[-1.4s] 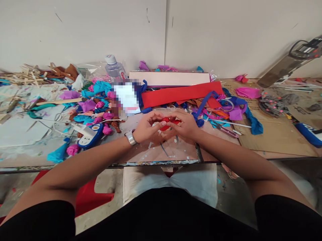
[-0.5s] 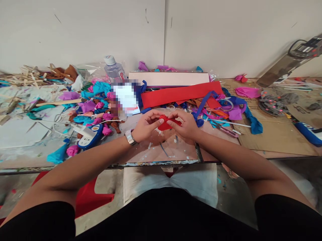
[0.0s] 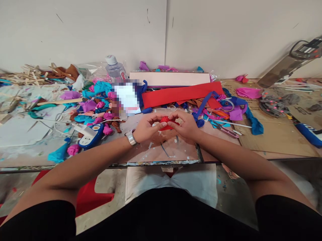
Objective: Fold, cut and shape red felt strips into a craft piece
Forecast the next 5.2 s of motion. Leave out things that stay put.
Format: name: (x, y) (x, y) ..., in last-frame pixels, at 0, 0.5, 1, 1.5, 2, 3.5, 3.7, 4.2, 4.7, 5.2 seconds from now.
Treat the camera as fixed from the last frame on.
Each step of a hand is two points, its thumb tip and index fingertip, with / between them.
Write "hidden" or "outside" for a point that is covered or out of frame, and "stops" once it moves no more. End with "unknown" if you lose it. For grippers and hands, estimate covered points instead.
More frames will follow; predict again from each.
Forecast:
right hand: (166, 123)/(170, 122) (167, 122)/(169, 122) (166, 123)/(169, 121) (169, 123)/(164, 117) (166, 125)/(165, 120) (168, 123)/(165, 116) (168, 122)/(165, 118) stops

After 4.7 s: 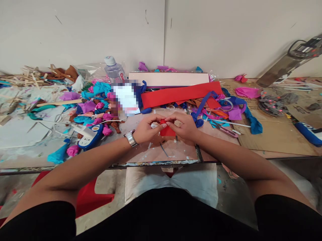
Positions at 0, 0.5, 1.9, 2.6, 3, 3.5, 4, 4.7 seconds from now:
small red felt piece: (167, 129) (165, 128) (163, 128) (163, 131) (162, 128) (161, 119) (164, 115) (165, 116)
left hand: (166, 125)/(166, 121) (165, 123)/(165, 118) (163, 122)/(164, 119) (163, 125)/(166, 116) (165, 127)/(167, 113) (163, 127)/(165, 114) (156, 113)/(158, 112) (160, 118)/(157, 117)
right hand: (167, 123)/(165, 123) (166, 123)/(165, 120) (165, 125)/(166, 124) (164, 127)/(164, 120) (165, 127)/(162, 121) (166, 123)/(168, 117) (170, 118)/(172, 113) (171, 115)/(171, 112)

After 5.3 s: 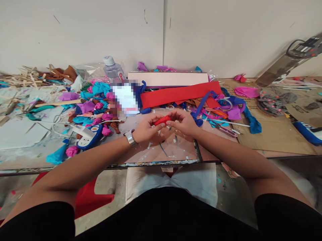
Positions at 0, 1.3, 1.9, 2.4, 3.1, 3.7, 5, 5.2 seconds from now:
left hand: (166, 124)/(166, 121) (167, 125)/(165, 123) (167, 128)/(164, 132) (168, 125)/(165, 131) (166, 124)/(165, 128) (166, 123)/(162, 126) (166, 123)/(163, 128) (167, 123)/(165, 129)
right hand: (166, 123)/(167, 119) (165, 124)/(164, 119) (165, 124)/(166, 121) (163, 125)/(165, 124) (164, 124)/(164, 124) (163, 123)/(166, 124) stops

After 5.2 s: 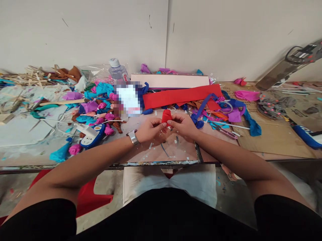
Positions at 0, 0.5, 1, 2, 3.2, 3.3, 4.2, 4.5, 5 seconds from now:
small red felt piece: (167, 117) (164, 115) (166, 116) (165, 115) (169, 118) (169, 119) (171, 123) (171, 122) (170, 126)

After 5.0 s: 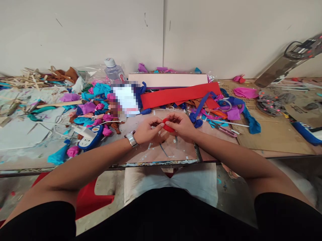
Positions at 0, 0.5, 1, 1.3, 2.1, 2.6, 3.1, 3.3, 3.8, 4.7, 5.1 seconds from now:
small red felt piece: (168, 126) (166, 128) (166, 129) (166, 129) (166, 129) (166, 130) (167, 129) (167, 129) (160, 123) (162, 124) (162, 124)

